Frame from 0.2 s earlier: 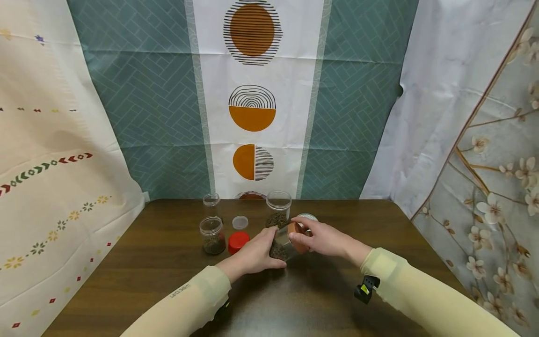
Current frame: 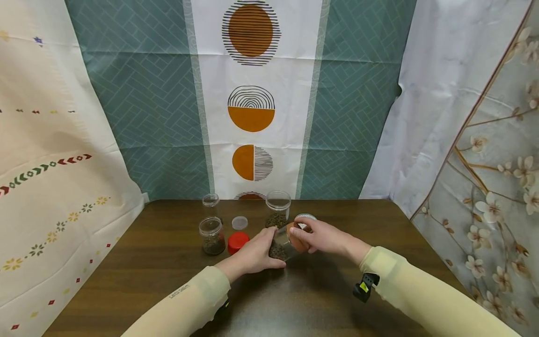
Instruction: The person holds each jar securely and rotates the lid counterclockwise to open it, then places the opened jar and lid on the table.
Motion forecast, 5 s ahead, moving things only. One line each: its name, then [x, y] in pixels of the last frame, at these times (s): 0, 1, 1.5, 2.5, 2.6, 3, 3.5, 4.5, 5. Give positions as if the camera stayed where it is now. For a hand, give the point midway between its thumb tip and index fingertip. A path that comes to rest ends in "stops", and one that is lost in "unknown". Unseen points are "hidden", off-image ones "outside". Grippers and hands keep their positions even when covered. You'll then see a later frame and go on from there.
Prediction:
right hand: [289, 227] [288, 230] [290, 233] [290, 239] [288, 236] [288, 226] [288, 229] [290, 239] [289, 234]

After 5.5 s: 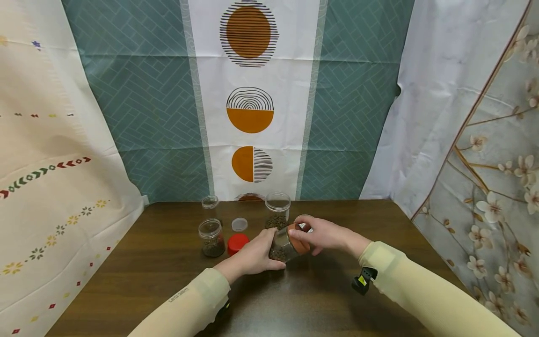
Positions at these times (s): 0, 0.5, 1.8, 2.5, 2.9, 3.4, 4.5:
orange-brown lid: [298, 239] [298, 238] [297, 237] [298, 238] [298, 237] [298, 236] [307, 231]

